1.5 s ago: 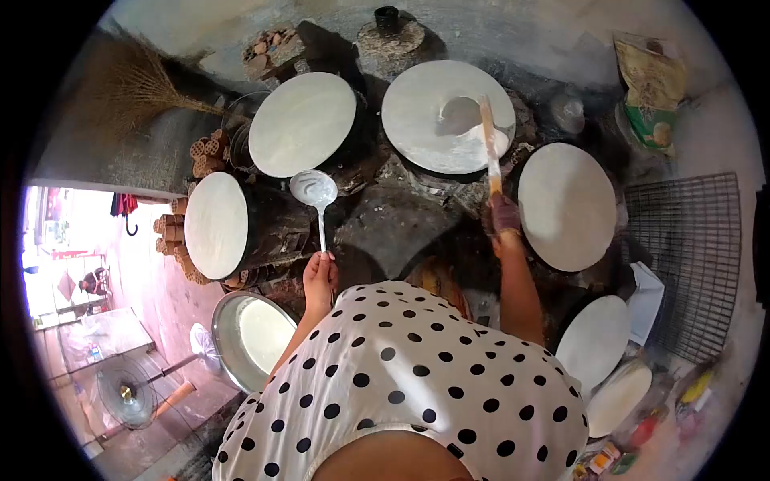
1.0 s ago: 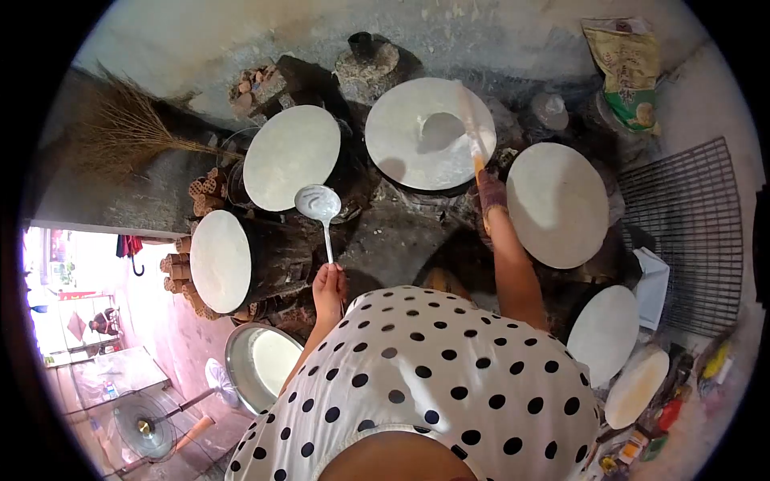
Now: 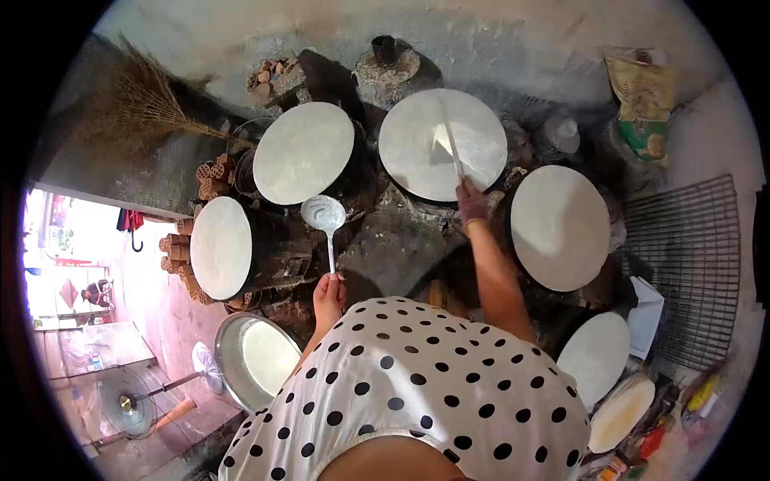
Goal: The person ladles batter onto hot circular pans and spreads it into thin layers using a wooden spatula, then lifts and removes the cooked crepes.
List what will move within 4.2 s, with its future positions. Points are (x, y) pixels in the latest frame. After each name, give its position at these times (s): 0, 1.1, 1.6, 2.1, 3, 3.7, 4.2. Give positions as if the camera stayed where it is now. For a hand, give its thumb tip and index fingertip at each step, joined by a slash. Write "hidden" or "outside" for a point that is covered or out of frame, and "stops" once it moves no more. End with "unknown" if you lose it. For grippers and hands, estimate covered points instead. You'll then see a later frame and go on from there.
metal ladle: (328, 231) (394, 183) (401, 178) (358, 207) (236, 326) (262, 299) (366, 268)
long wooden spatula: (454, 150) (495, 201) (427, 185) (460, 191) (303, 247) (302, 258) (464, 264)
left hand: (333, 274)/(342, 281) (393, 203)/(401, 207) (403, 191)/(410, 191) (352, 235)/(365, 230) (248, 354)/(255, 342) (265, 326)/(272, 315) (340, 303)/(355, 296)
right hand: (459, 188)/(464, 179) (486, 233)/(491, 223) (437, 227)/(441, 216) (451, 228)/(456, 215) (337, 275)/(339, 261) (330, 292)/(333, 287) (444, 311)/(446, 313)

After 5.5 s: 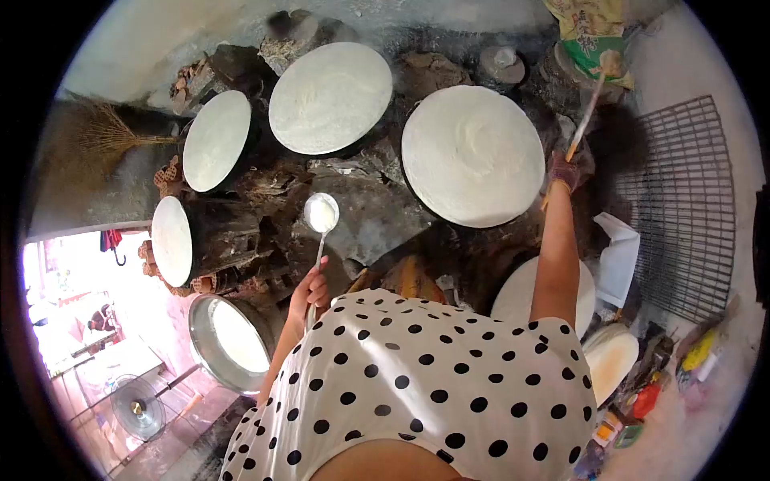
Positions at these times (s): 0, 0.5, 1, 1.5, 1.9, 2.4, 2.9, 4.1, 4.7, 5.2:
metal ladle: (322, 236) (310, 227) (312, 219) (318, 210) (319, 211) (310, 220) (307, 234) (372, 248) (446, 342) (302, 369)
long wooden spatula: (579, 135) (488, 66) (469, 70) (476, 74) (483, 76) (463, 95) (542, 47) (575, 452) (423, 439) (432, 339)
thin white crepe: (473, 156) (473, 156) (468, 157) (471, 153) (472, 156) (475, 161) (492, 139) (559, 362) (494, 420) (494, 420)
left hand: (312, 270)/(323, 260) (304, 272)/(316, 261) (307, 261)/(319, 251) (311, 252)/(321, 241) (308, 253)/(320, 240) (302, 262)/(313, 249) (302, 275)/(313, 262) (344, 273)/(358, 270) (412, 356)/(424, 352) (298, 382)/(302, 376)
right hand: (553, 150)/(558, 162) (503, 89)/(509, 88) (501, 101)/(508, 98) (507, 101)/(514, 97) (517, 110)/(526, 102) (506, 118)/(517, 110) (546, 82)/(557, 84) (562, 430)/(562, 418) (442, 441)/(437, 436) (425, 383)/(427, 375)

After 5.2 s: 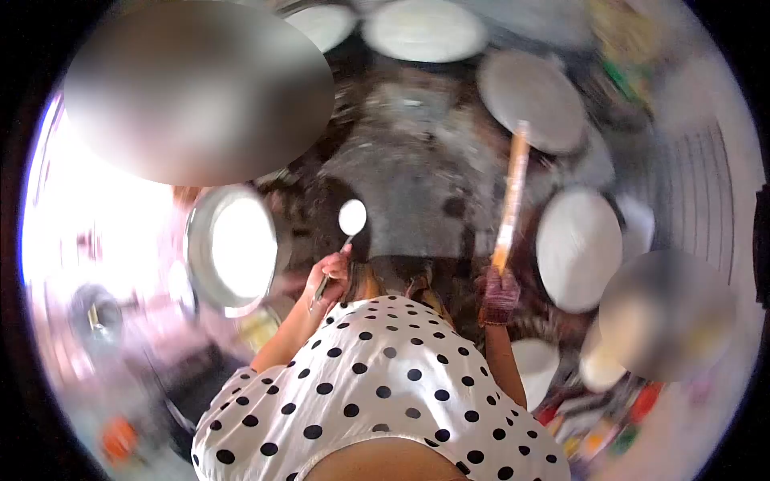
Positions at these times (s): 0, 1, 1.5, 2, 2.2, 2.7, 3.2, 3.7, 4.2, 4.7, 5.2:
metal ladle: (348, 240) (252, 254) (141, 263) (172, 262) (163, 264) (218, 182) (449, 94) (565, 108) (554, 64) (496, 33) (462, 39)
long wooden spatula: (509, 216) (266, 240) (182, 243) (190, 231) (188, 222) (280, 194) (474, 146) (583, 154) (563, 126) (565, 139) (572, 121)
left hand: (335, 259)/(346, 249) (253, 262)/(258, 260) (150, 279)/(154, 268) (171, 278)/(178, 269) (166, 279)/(173, 272) (210, 207)/(222, 197) (425, 112)/(439, 114) (557, 109)/(559, 118) (538, 72)/(542, 67) (478, 40)/(483, 46) (443, 49)/(451, 54)
right hand: (494, 272)/(493, 268) (280, 244)/(275, 238) (205, 247)/(195, 241) (211, 228)/(213, 227) (209, 230)/(206, 223) (303, 232)/(304, 212) (465, 203)/(480, 188) (570, 196)/(583, 191) (542, 147)/(549, 148) (542, 145)/(546, 152) (553, 130)/(561, 135)

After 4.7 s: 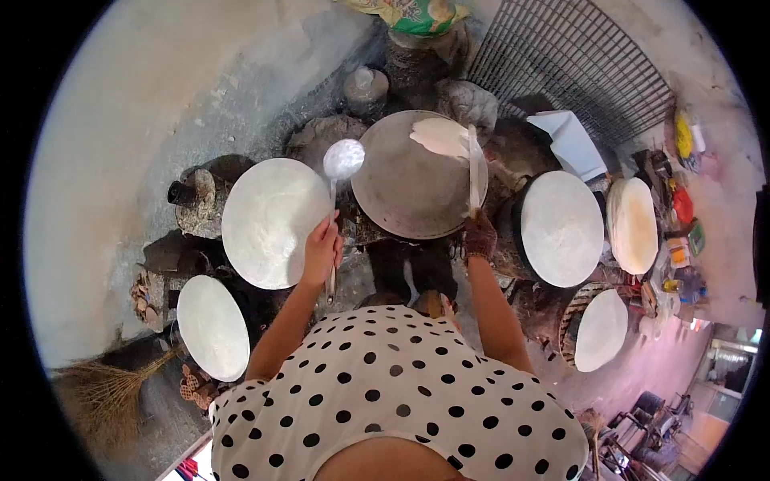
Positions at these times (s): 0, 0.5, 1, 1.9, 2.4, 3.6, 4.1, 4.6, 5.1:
metal ladle: (333, 186) (320, 233) (338, 255) (350, 275) (350, 275) (367, 314) (339, 358) (333, 355) (361, 330)
long wooden spatula: (474, 180) (466, 163) (459, 147) (416, 167) (423, 175) (455, 152) (423, 226) (454, 219) (472, 200)
left hand: (336, 223)/(340, 213) (326, 269)/(331, 257) (346, 290)/(351, 278) (357, 306)/(361, 294) (360, 305)/(364, 294) (376, 339)/(380, 329) (348, 380)/(353, 370) (341, 381)/(345, 368) (365, 359)/(371, 348)
right hand: (467, 214)/(472, 209) (465, 196)/(469, 183) (470, 183)/(471, 172) (450, 187)/(451, 176) (462, 184)/(453, 174) (474, 218)/(470, 207) (412, 252)/(414, 254) (447, 259)/(449, 252) (474, 249)/(475, 249)

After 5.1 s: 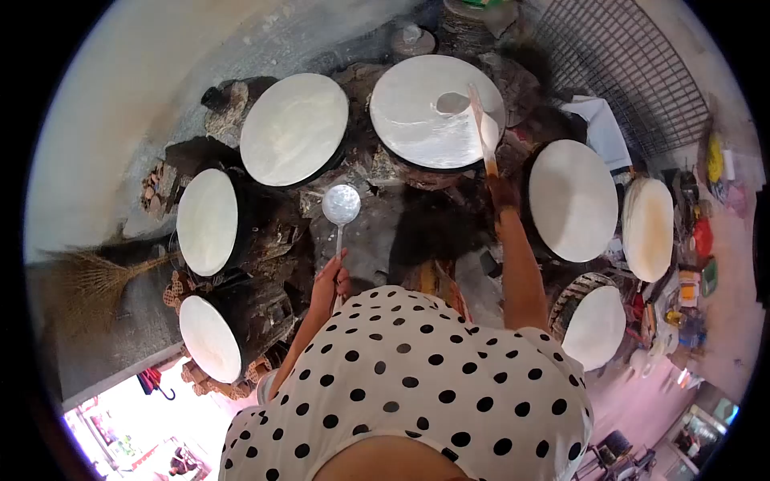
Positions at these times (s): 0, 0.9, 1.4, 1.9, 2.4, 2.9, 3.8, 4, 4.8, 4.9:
metal ladle: (340, 228) (360, 203) (366, 206) (391, 175) (410, 127) (388, 151) (290, 326) (263, 345) (231, 367) (230, 372)
long wooden spatula: (486, 144) (497, 127) (466, 128) (462, 138) (455, 140) (442, 192) (442, 146) (337, 170) (230, 166) (234, 171)
left hand: (335, 259)/(345, 252) (353, 238)/(363, 228) (357, 237)/(368, 230) (385, 194)/(391, 202) (405, 149)/(414, 144) (379, 198)/(391, 189) (293, 354)/(302, 341) (277, 377)/(281, 360) (246, 383)/(245, 372) (244, 386)/(243, 375)
right hand: (479, 193)/(481, 195) (484, 169)/(491, 162) (473, 174)/(477, 159) (484, 180)/(482, 165) (463, 181)/(467, 162) (483, 217)/(488, 206) (432, 156)/(438, 142) (337, 195)/(341, 178) (240, 188)/(250, 180) (243, 192)/(252, 184)

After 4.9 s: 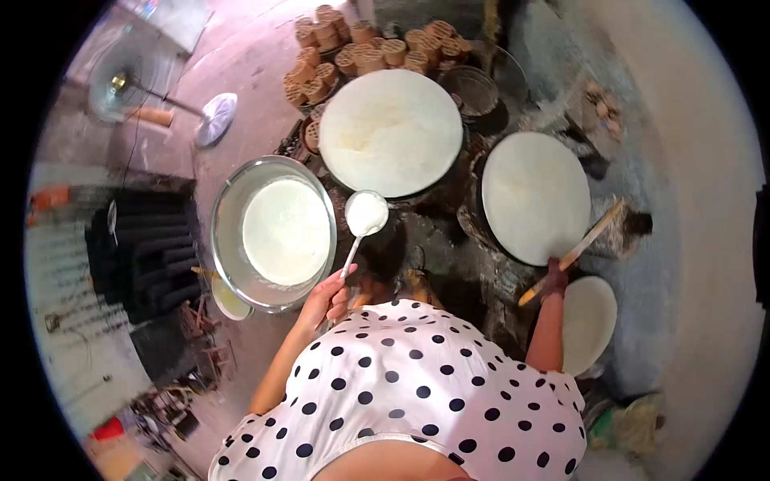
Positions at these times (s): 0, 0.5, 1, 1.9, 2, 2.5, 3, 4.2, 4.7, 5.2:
metal ladle: (357, 240) (303, 225) (284, 226) (267, 252) (267, 254) (264, 251) (393, 261) outside (384, 453) (259, 268)
long wooden spatula: (574, 254) (496, 156) (471, 97) (309, 166) (308, 164) (321, 125) (649, 319) outside (445, 456) (310, 287)
thin crepe with golden center: (390, 132) (390, 132) (390, 132) (366, 134) (365, 134) (367, 132) (609, 259) outside outside hidden
left hand: (340, 280)/(355, 267) (293, 259)/(306, 246) (282, 263)/(293, 250) (270, 286)/(278, 271) (272, 287)/(279, 272) (266, 289)/(274, 272) (368, 297)/(383, 284) outside/(410, 480) (347, 458)/(362, 454) (256, 287)/(264, 282)
right hand: (550, 257)/(551, 261) (471, 173)/(471, 179) (464, 109)/(470, 119) (339, 172)/(339, 162) (337, 171)/(339, 161) (351, 137)/(361, 135) (626, 304)/(620, 296) outside (410, 463)/(414, 458) (320, 320)/(325, 308)

